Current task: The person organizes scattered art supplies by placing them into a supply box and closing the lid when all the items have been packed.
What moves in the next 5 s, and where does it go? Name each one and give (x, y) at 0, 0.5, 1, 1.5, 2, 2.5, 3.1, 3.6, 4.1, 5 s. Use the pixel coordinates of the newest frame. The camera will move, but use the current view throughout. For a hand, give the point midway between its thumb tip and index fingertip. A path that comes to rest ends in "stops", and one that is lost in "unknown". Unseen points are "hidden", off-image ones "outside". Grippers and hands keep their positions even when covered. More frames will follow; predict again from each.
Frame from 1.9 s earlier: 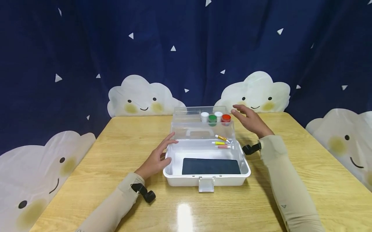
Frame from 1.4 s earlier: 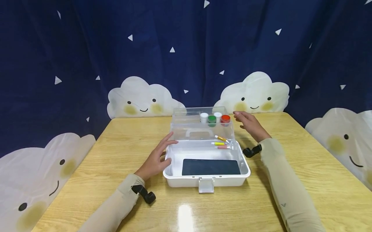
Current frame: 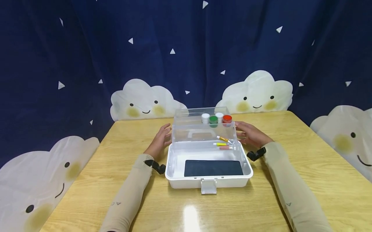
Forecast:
white plastic supply box with clear lid: (208, 151) (208, 151) (207, 151) (207, 151) (207, 150) (208, 147) (208, 142) (208, 141) (208, 141) (209, 145)
left hand: (171, 126) (175, 129) (177, 133) (177, 133) (176, 128) (175, 125) (173, 121) (170, 117) (169, 114) (173, 119)
right hand: (234, 123) (234, 125) (234, 128) (233, 130) (234, 124) (236, 121) (237, 117) (241, 112) (243, 110) (241, 106)

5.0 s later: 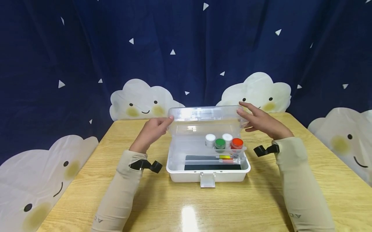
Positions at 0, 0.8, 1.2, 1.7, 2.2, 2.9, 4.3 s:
white plastic supply box with clear lid: (208, 145) (208, 149) (207, 145) (207, 139) (206, 137) stops
left hand: (173, 119) (178, 122) (179, 123) (181, 124) (180, 125) (180, 129) (179, 134)
right hand: (241, 107) (236, 120) (233, 122) (231, 122) (230, 123) (229, 128) (231, 132)

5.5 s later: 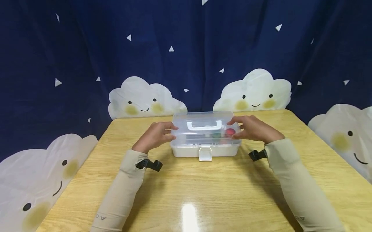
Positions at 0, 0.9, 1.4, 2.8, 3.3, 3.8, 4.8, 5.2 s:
left hand: (178, 134) (202, 141) stops
right hand: (232, 132) (211, 140) (213, 141) (211, 144) (208, 140) (209, 137) stops

